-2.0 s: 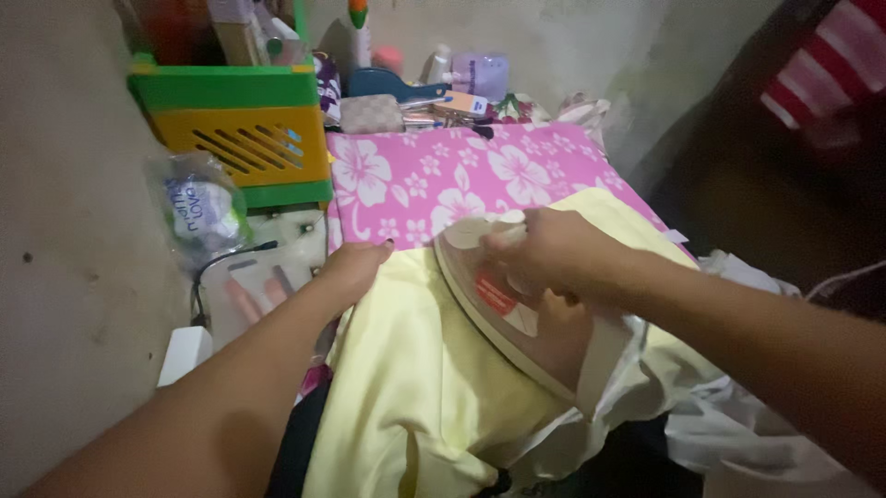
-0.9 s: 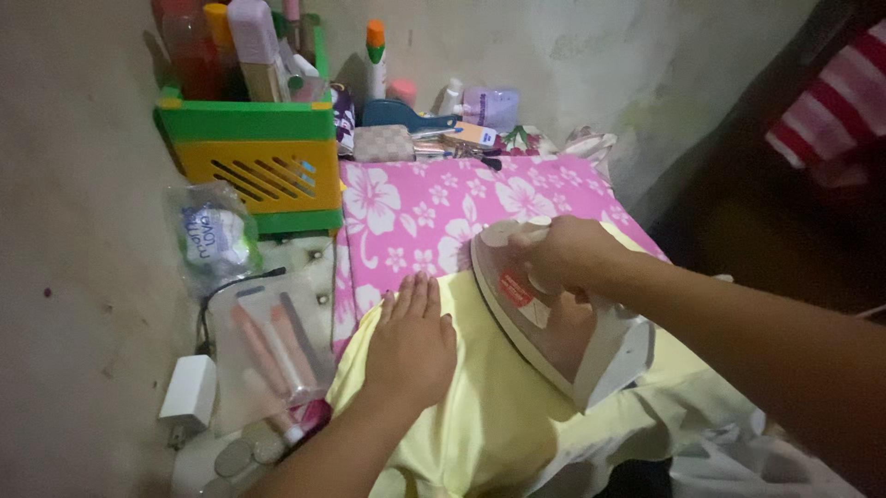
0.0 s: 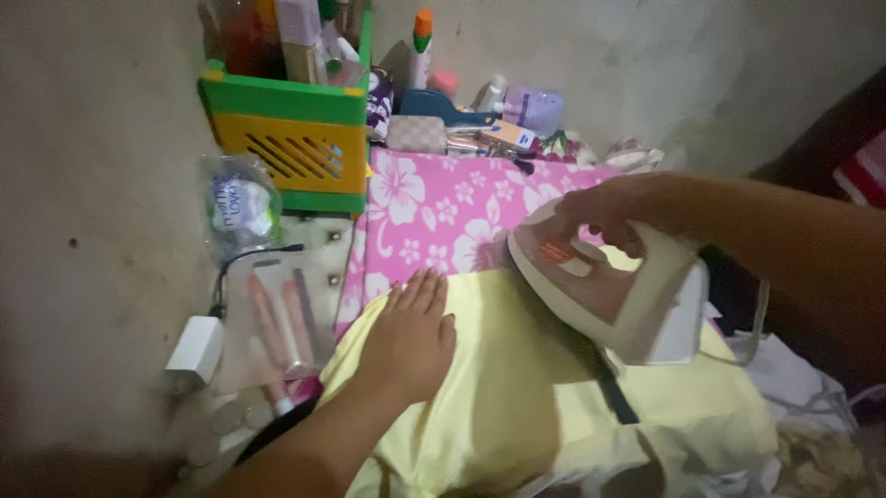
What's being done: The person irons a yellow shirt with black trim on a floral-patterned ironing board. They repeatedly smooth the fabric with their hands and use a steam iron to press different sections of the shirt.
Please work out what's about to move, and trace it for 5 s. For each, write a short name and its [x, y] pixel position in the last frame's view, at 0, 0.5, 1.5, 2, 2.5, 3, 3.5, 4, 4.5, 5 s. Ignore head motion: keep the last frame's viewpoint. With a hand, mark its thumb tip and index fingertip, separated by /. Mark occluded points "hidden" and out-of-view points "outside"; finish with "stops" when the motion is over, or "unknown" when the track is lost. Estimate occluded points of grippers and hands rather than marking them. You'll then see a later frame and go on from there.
steam iron: [609, 284] [670, 323] [650, 355] [606, 305] [642, 297] [616, 324] [594, 296] [635, 301] [657, 297] [677, 293]
left hand: [449, 321]/[438, 279] [446, 317]/[436, 275] [526, 320]/[503, 271] [529, 321]/[500, 269] [528, 319]/[496, 270] [489, 309]/[474, 272] [488, 311]/[474, 272] [495, 309]/[478, 273] [553, 307]/[535, 264] [554, 306]/[534, 261]
right hand: [565, 222]/[561, 239] [637, 249]/[665, 276] [611, 278]/[636, 311] [572, 248]/[587, 259] [617, 256]/[611, 248] [577, 252]/[592, 275] [574, 264]/[557, 243] [623, 272]/[613, 256] [629, 243]/[653, 270] [654, 251]/[656, 250]

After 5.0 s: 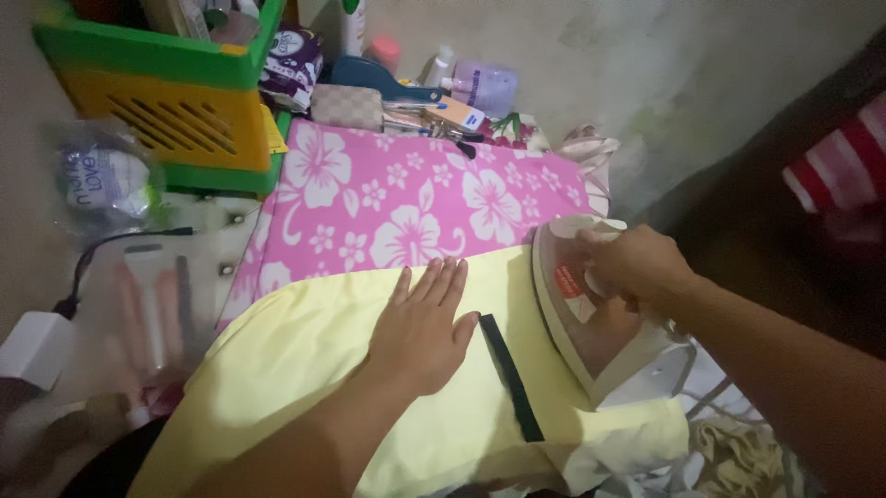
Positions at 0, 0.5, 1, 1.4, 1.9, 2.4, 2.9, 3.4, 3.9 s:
steam iron: [604, 307] [627, 306] [640, 314] [657, 333] [624, 379] [608, 339] [631, 328] [643, 340] [615, 349]
right hand: [584, 261]/[588, 260] [615, 281]/[615, 264] [621, 274]/[618, 263] [640, 265]/[647, 297] [601, 304]/[623, 315] [586, 271]/[613, 308] [608, 274]/[623, 289] [629, 269]/[642, 302] [602, 293]/[598, 300]

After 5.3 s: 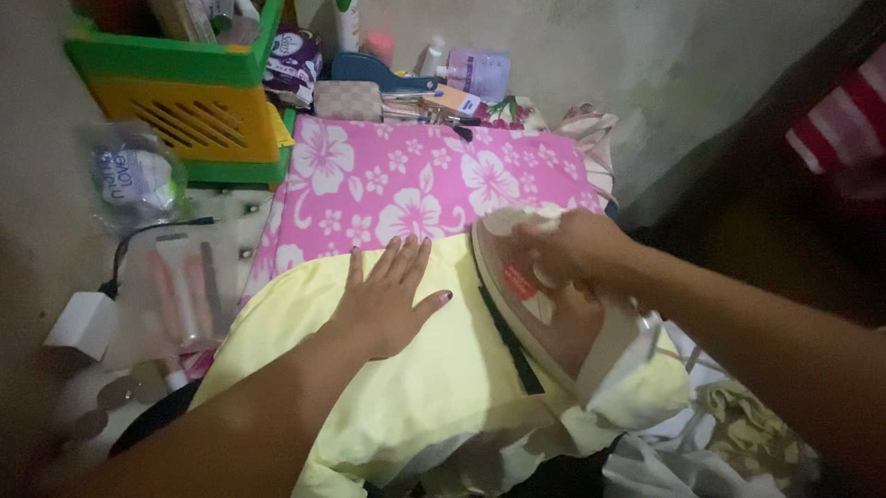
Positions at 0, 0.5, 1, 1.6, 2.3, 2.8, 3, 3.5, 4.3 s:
steam iron: [556, 304] [554, 319] [591, 331] [572, 88] [557, 118] [553, 129] stops
yellow shirt with black trim: [443, 362] [443, 362] [443, 362] [443, 362] [443, 362] [443, 362] [467, 344] [485, 351] [504, 269]
left hand: [444, 296]/[424, 240] [446, 296]/[425, 239] [450, 295]/[422, 237] [458, 305]/[422, 240] [457, 307]/[420, 242] [459, 305]/[424, 236] [459, 307]/[419, 227] [448, 335]/[456, 273] [345, 77]/[324, 110]
right hand: [543, 266]/[518, 255] [522, 236]/[534, 268] [548, 259]/[539, 280] [660, 44]/[588, 80] [610, 120]/[575, 123] [558, 230]/[555, 235] [516, 282]/[524, 253] [542, 277]/[537, 265] [646, 145]/[651, 131]

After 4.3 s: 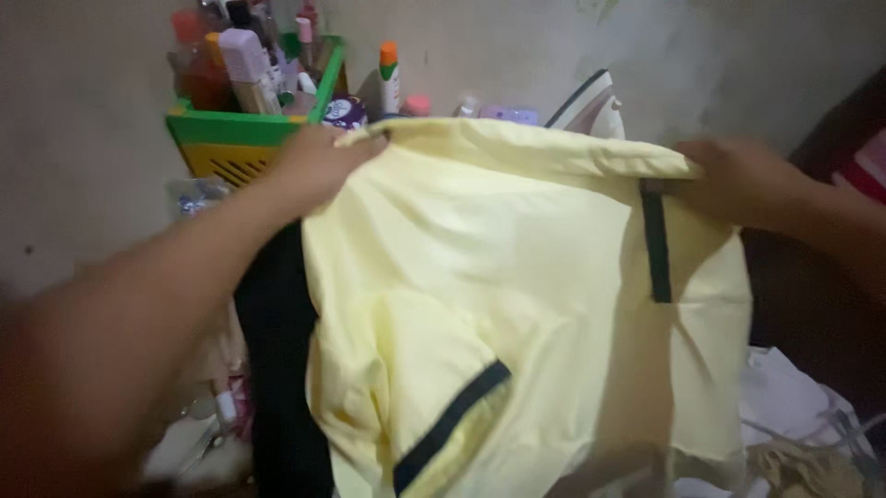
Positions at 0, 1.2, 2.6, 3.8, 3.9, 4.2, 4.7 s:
yellow shirt with black trim: [512, 304] [507, 374] [494, 375] [493, 374] [492, 373] [495, 372] [489, 385]
left hand: [380, 148]/[365, 173] [442, 382]/[454, 344] [382, 395]/[415, 371] [436, 336]/[409, 322] [449, 351]/[418, 320] [433, 357]/[405, 333] [415, 384]/[427, 322]
right hand: [653, 191]/[660, 178] [533, 315]/[546, 309] [497, 421]/[500, 415] [496, 448]/[491, 431] [503, 457]/[497, 439] [498, 419]/[488, 402] [472, 327]/[488, 303]

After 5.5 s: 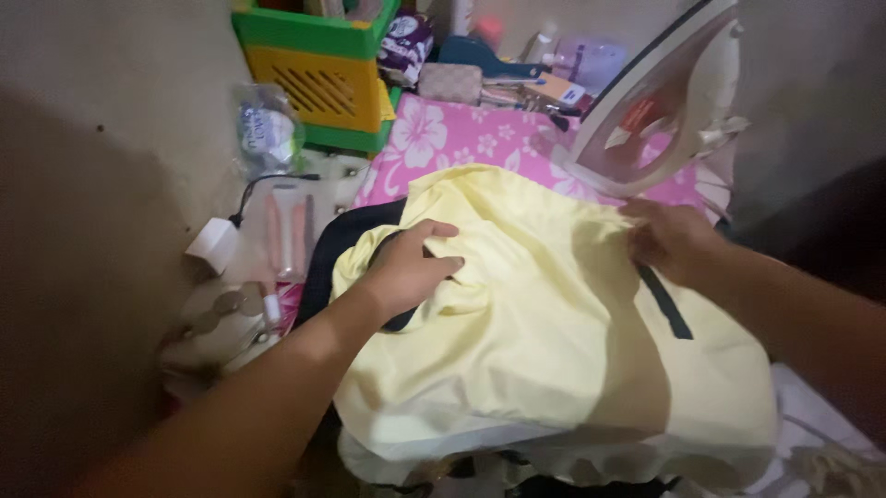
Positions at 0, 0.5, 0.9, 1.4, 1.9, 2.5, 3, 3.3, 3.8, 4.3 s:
steam iron: [653, 113] [653, 113] [627, 118] [615, 302] [576, 298] [571, 293] [594, 302] [584, 308] [582, 315] [572, 310]
yellow shirt with black trim: [533, 318] [535, 317] [526, 312] [521, 335] [513, 340] [513, 341] [505, 337] [505, 346] [495, 349] [498, 349]
left hand: [459, 266]/[451, 236] [456, 275]/[442, 222] [444, 276]/[453, 254] [433, 289]/[444, 245] [432, 280]/[436, 245] [434, 285]/[429, 241] [436, 295]/[428, 243] [434, 300]/[416, 246] [438, 289]/[431, 260] [437, 305]/[425, 279]
right hand: [622, 207]/[622, 210] [666, 153]/[680, 147] [662, 133]/[637, 94] [608, 288]/[597, 275] [552, 276]/[543, 256] [532, 268]/[550, 242] [565, 270]/[580, 231] [553, 286]/[574, 277] [540, 286]/[565, 251] [534, 276]/[551, 218]

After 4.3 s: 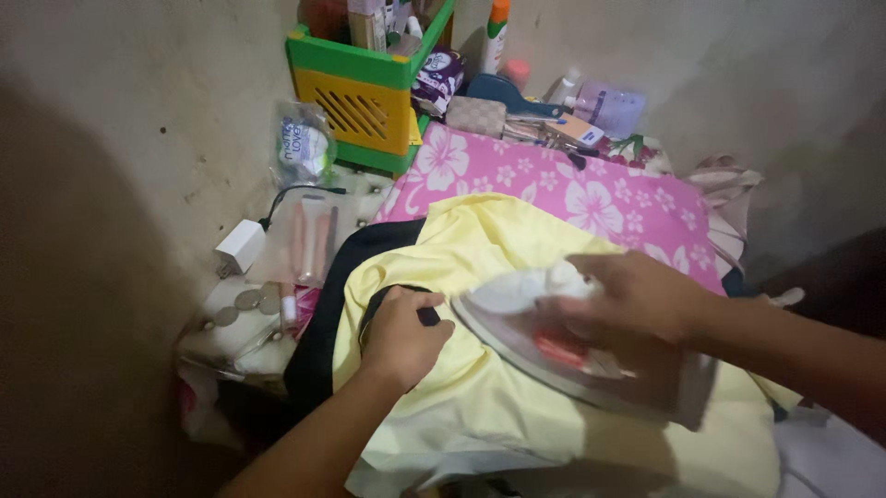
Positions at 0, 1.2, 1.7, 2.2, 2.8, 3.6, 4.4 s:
steam iron: [581, 343] [597, 367] [601, 388] [608, 402] [604, 382] [586, 335] [606, 346]
yellow shirt with black trim: [505, 376] [500, 363] [490, 359] [488, 355] [488, 347] [503, 356] [513, 359]
left hand: [449, 327]/[439, 301] [445, 332]/[433, 293] [442, 325]/[433, 296] [447, 313]/[452, 281] [448, 312]/[459, 279] [452, 311]/[459, 276] [423, 235]/[403, 221]
right hand: [546, 306]/[565, 252] [577, 334]/[595, 296] [575, 346]/[595, 310] [576, 356]/[610, 317] [575, 335]/[597, 317] [576, 317]/[546, 280] [575, 299]/[610, 272]

